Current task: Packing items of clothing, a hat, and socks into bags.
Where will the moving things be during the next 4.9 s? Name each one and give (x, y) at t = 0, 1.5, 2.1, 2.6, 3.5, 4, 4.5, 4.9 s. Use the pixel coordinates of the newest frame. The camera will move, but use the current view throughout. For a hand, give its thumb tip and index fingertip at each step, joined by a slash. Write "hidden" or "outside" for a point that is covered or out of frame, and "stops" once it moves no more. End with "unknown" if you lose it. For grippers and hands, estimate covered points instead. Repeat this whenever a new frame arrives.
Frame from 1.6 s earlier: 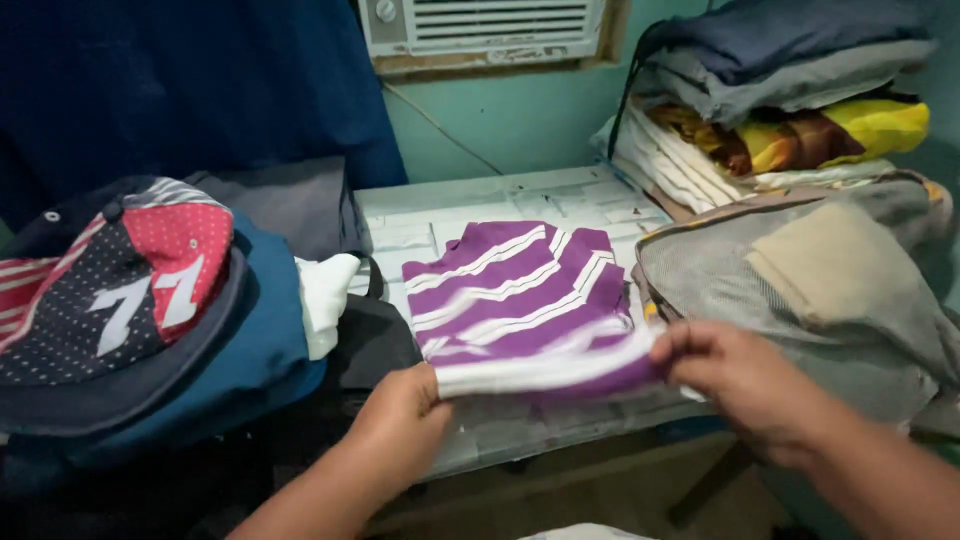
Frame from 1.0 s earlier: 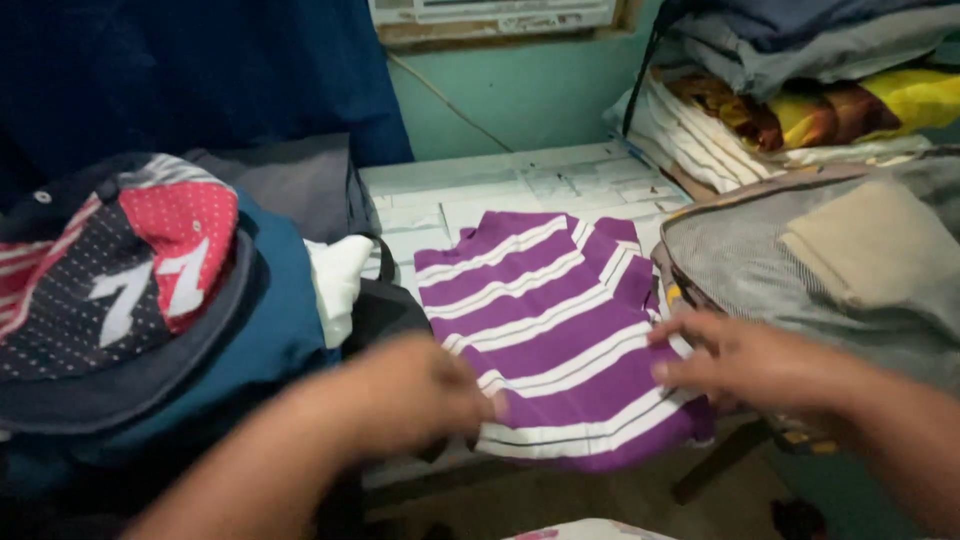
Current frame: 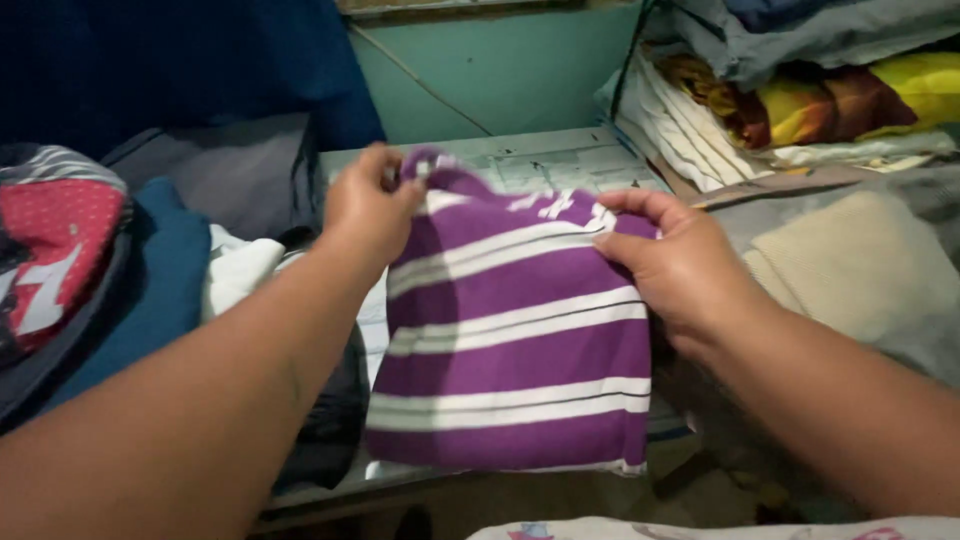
purple and white striped shirt: (513, 330) (473, 303) (495, 316) (469, 291) (473, 312) (326, 323) stops
navy and red 77 cap: (53, 278) (53, 278) (53, 278) (53, 278) (53, 278) (53, 278) (105, 40) (40, 86)
left hand: (421, 188)/(407, 171) (393, 259)/(408, 240) (426, 293)/(381, 283) (385, 265)/(374, 265) (408, 295)/(406, 259) outside outside outside
right hand: (595, 239)/(592, 204) (566, 249)/(552, 243) (537, 289)/(549, 229) (499, 243)/(486, 190) (460, 323)/(443, 270) (34, 384)/outside (104, 9)/(126, 17) outside

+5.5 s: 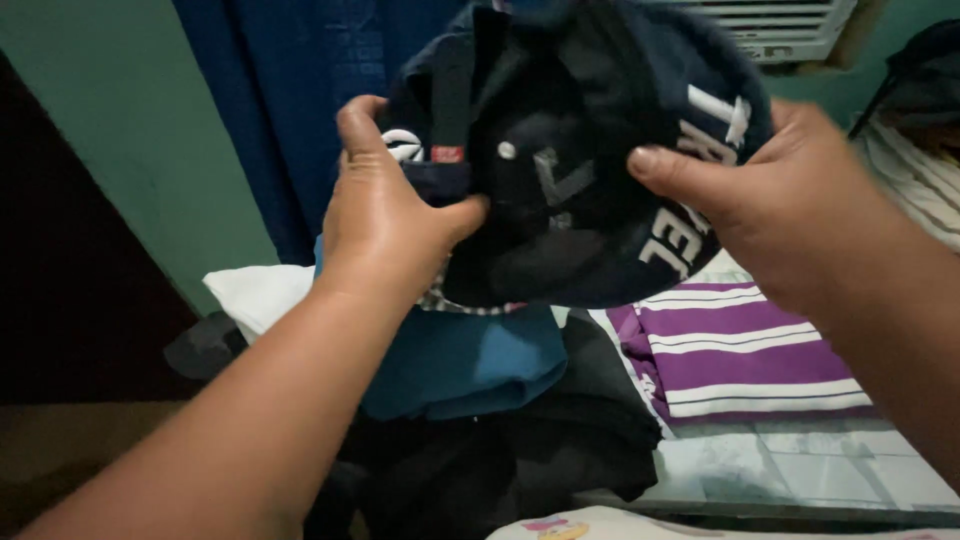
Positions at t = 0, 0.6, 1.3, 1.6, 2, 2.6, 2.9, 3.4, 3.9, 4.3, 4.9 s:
navy and red 77 cap: (570, 158) (386, 114) (106, 501) outside outside outside outside (575, 389) outside outside outside
left hand: (483, 200)/(374, 97) (299, 139)/(363, 183) outside/(43, 405) outside unknown
right hand: (639, 167)/(632, 159) (551, 174)/(525, 132) (249, 345)/(238, 314) (47, 432)/(49, 482) outside outside (225, 300)/(177, 375) (680, 216)/(618, 260) outside outside outside

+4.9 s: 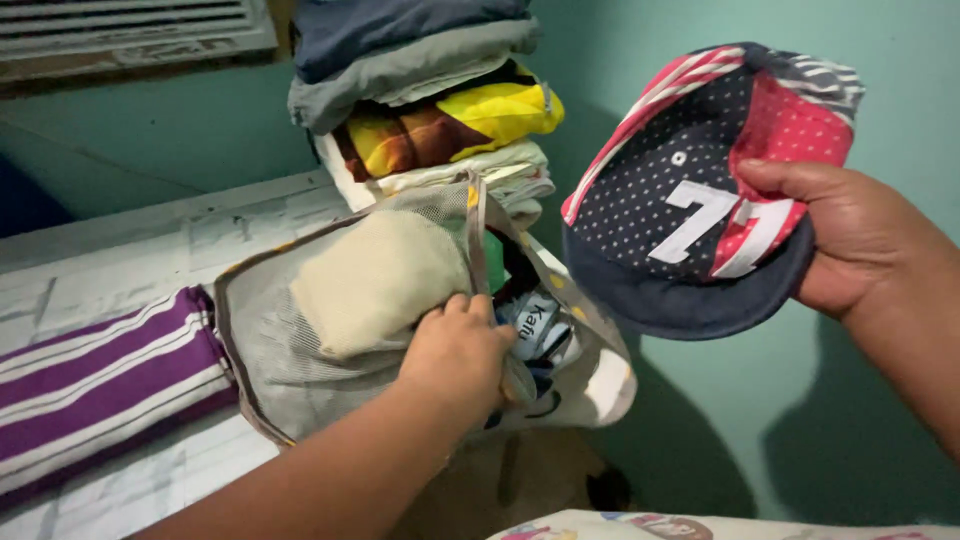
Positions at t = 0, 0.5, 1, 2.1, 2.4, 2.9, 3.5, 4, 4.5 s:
purple and white striped shirt: (105, 387) (105, 387) (105, 387) (105, 387) (105, 387) (169, 373) (233, 368) stops
navy and red 77 cap: (705, 187) (637, 183) (423, 177) (275, 327) (275, 327) (275, 327) hidden hidden hidden
gray mesh packing bag with yellow dots: (420, 307) (429, 334) (277, 385) (384, 358) (406, 352) (353, 358) (186, 312) stops
left hand: (503, 392)/(507, 346) (340, 241)/(360, 246) (12, 51)/(67, 108) (353, 437)/(380, 333) (353, 432)/(369, 319) (197, 460)/(160, 368) (46, 411)/(41, 375) outside unknown
right hand: (751, 162)/(726, 154) (668, 159)/(644, 148) (446, 174)/(433, 171) (471, 254)/(484, 230) (374, 362)/(367, 297) (261, 365)/(253, 274) (131, 380)/(71, 291) outside outside

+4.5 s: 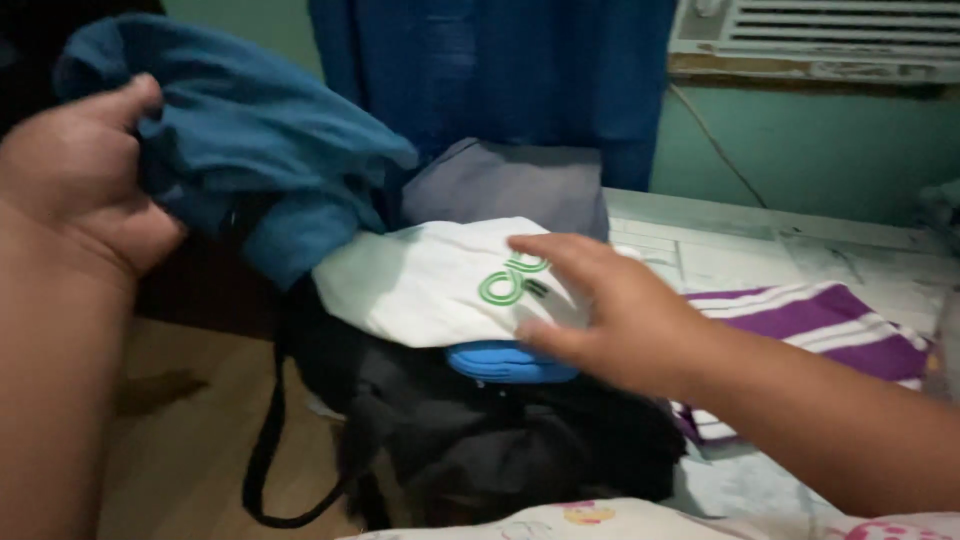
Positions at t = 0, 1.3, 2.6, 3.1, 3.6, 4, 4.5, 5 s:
teal garment: (233, 135) (179, 133) (757, 261) (775, 356) stops
white tote bag: (442, 282) (553, 168) (472, 295) (500, 201) (553, 273) (571, 355) (570, 93) (567, 208)
left hand: (144, 78)/(186, 104) (66, 57)/(93, 62) (589, 372)/(607, 303) (457, 78)/(494, 78) (415, 169)/(387, 161) (538, 308)/(488, 279) outside (370, 27)/(423, 63)
right hand: (530, 323)/(518, 239) (627, 105)/(614, 114) (798, 284)/(795, 284) (563, 207)/(568, 127) (650, 137)/(651, 145) (593, 297)/(598, 288) (717, 13)/(705, 35) (820, 100)/(813, 84)

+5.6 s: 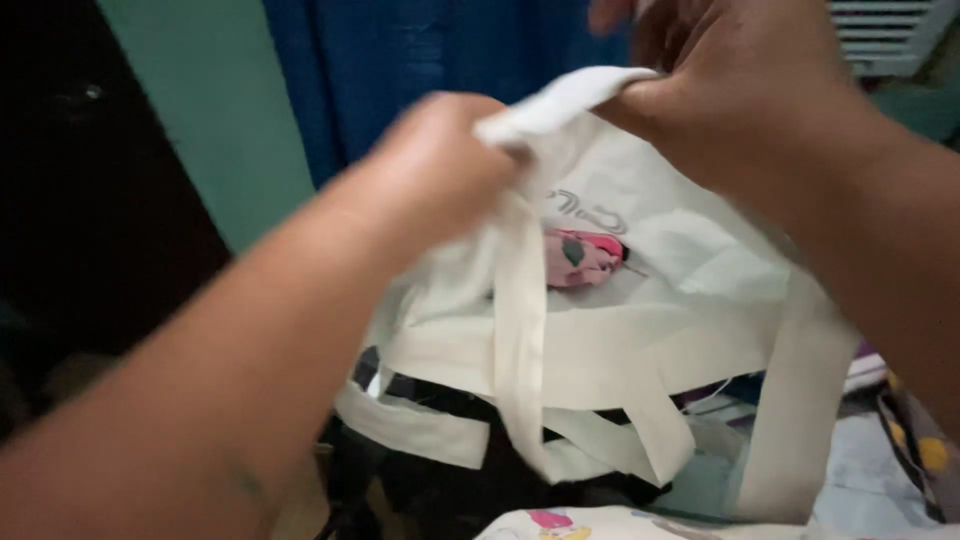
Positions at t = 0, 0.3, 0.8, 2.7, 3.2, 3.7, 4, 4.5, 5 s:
white tote bag: (585, 285) (548, 257) (520, 253) (578, 358) (573, 368) stops
bunch of pink and gray socks: (582, 258) (533, 242) hidden hidden hidden hidden (739, 199) (710, 215) (761, 215)
black and gray striped sock: hidden hidden hidden hidden hidden hidden (666, 230) (630, 190) (513, 200)
navy sock with yellow pattern: hidden hidden hidden hidden hidden hidden (664, 287) (628, 267) (665, 209)
black sock: hidden hidden hidden hidden hidden (563, 216) (523, 210) (571, 229) (478, 290)
left hand: (537, 175)/(537, 151) (461, 74)/(450, 83) (471, 95)/(472, 65) (562, 319)/(538, 283) (637, 264)/(605, 172) (546, 170)/(571, 172) (482, 160)/(525, 187) (617, 255)/(596, 202) (512, 164)/(534, 195)
right hand: (586, 104)/(606, 67) (529, 244)/(503, 208) (474, 247)/(473, 237) unknown

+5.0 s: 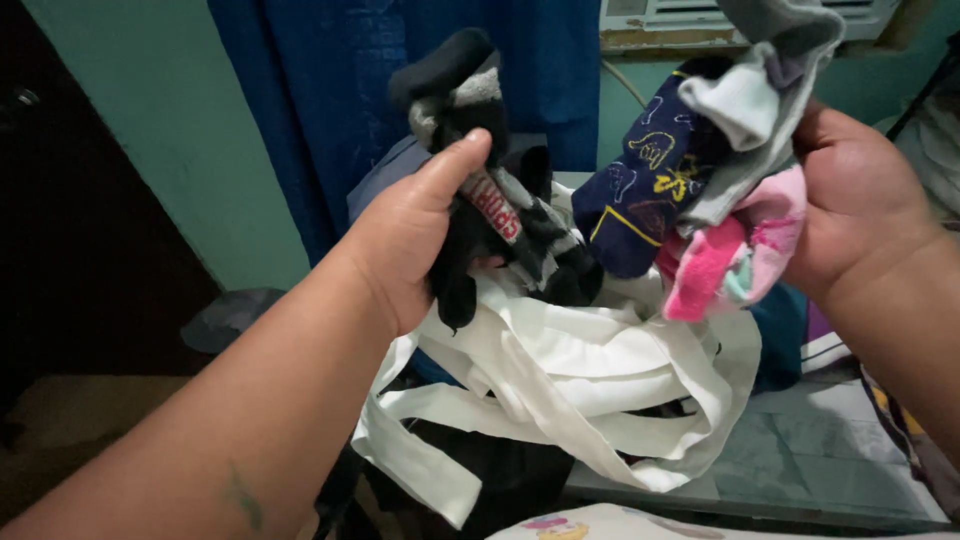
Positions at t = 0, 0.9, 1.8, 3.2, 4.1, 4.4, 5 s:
bunch of pink and gray socks: (742, 180) (736, 186) (701, 324) (706, 370) stops
black and gray striped sock: (487, 180) (455, 207) (464, 180) (577, 275) (585, 249) stops
navy sock with yellow pattern: (645, 180) (538, 201) (530, 254) (581, 312) stops
black sock: (458, 278) (460, 281) (460, 283) (716, 148) (618, 147) (672, 138) (671, 181)
left hand: (483, 141)/(510, 173) (486, 176)/(503, 190) (504, 201)/(503, 180) (509, 297)/(538, 246) (609, 143)/(595, 126) (669, 174)/(635, 132) (621, 196)/(628, 161)
right hand: (781, 96)/(722, 87) (781, 88)/(716, 93) (626, 256)/(648, 222) (756, 105)/(736, 93) (713, 118)/(705, 99) (694, 121)/(658, 138) (716, 132)/(719, 119)

